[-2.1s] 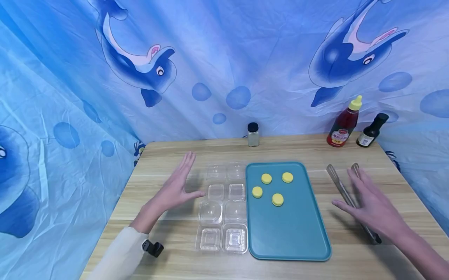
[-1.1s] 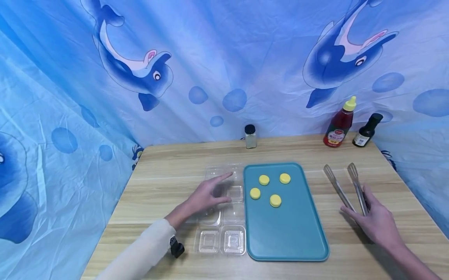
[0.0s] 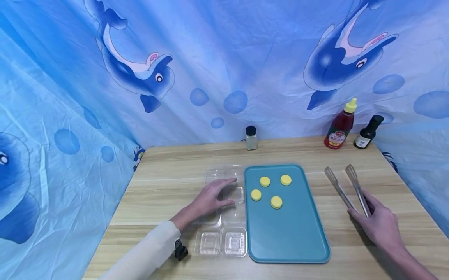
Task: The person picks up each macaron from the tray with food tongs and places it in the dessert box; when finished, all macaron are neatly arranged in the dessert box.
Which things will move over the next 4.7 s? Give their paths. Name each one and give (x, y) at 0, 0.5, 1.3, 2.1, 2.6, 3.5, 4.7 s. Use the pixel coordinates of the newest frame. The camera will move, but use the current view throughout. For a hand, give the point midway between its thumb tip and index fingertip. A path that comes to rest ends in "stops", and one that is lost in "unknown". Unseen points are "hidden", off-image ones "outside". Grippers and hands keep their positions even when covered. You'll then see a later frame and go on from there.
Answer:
metal food tongs: (354, 200) (348, 196) (314, 205) (308, 212) (309, 213) (286, 196) (260, 191)
yellow macaron: (276, 202) (276, 202) (276, 202) (276, 202) (276, 201) (255, 189) (234, 191)
right hand: (357, 200) (349, 198) (319, 215) (312, 220) (314, 220) (291, 200) (261, 193)

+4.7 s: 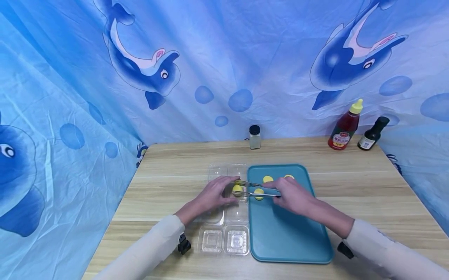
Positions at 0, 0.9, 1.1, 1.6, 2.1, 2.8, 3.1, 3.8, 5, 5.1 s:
metal food tongs: (264, 191) (263, 190) (263, 191) (270, 190) (284, 192) (290, 198) stops
right hand: (265, 193) (261, 193) (261, 193) (270, 192) (286, 195) (291, 200) (291, 201) stops

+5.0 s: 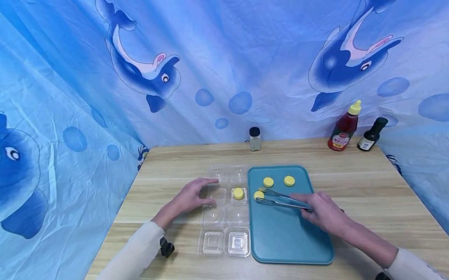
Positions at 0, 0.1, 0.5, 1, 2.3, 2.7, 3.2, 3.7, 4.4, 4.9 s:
metal food tongs: (291, 201) (291, 201) (291, 201) (291, 199) (256, 191) (247, 192) (243, 191) (241, 191) (254, 186) (285, 178)
yellow macaron: (259, 196) (259, 196) (259, 197) (258, 193) (223, 189) (216, 191) stops
right hand: (293, 204) (293, 204) (293, 204) (292, 202) (253, 194) (245, 194) (241, 194) (240, 195) (251, 189) (285, 181)

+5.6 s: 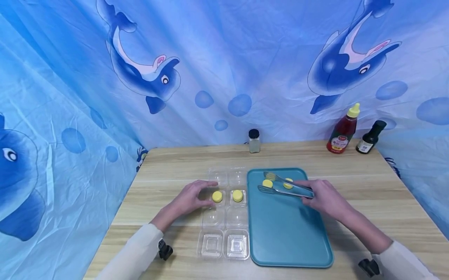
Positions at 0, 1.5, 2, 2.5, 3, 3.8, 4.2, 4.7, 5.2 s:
metal food tongs: (293, 188) (298, 193) (297, 194) (292, 206) (287, 221) (279, 239) (275, 240) (274, 239) (269, 241)
yellow macaron: (267, 184) (268, 186) (266, 188) (258, 202) (247, 220) (239, 243) (237, 243) (241, 243) (241, 244)
left hand: (211, 197) (215, 195) (230, 231) (232, 247) stops
right hand: (295, 192) (300, 195) (299, 196) (294, 211) (286, 228) (276, 242) (273, 242) (272, 243) (271, 248)

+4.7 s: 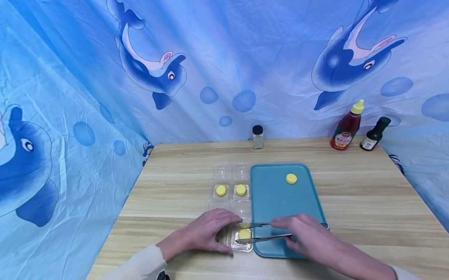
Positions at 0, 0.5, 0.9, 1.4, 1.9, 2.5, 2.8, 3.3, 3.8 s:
metal food tongs: (276, 231) (271, 233) (270, 233) (268, 233) (278, 229) (304, 204) (311, 192) (318, 185) (318, 185)
right hand: (275, 235) (273, 240) (270, 238) (268, 235) (278, 232) (305, 209) (313, 197) (321, 191) (322, 191)

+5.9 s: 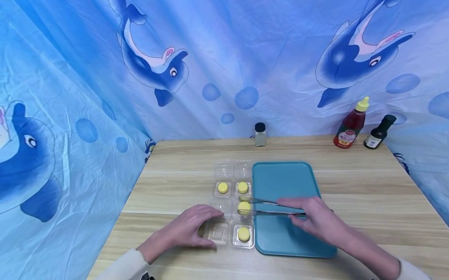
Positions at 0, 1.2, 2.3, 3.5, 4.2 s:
metal food tongs: (279, 208) (248, 227) (246, 227) (247, 226) (273, 215)
yellow macaron: (244, 208) (217, 232) stops
right hand: (280, 212) (248, 228) (245, 228) (248, 226) (272, 217)

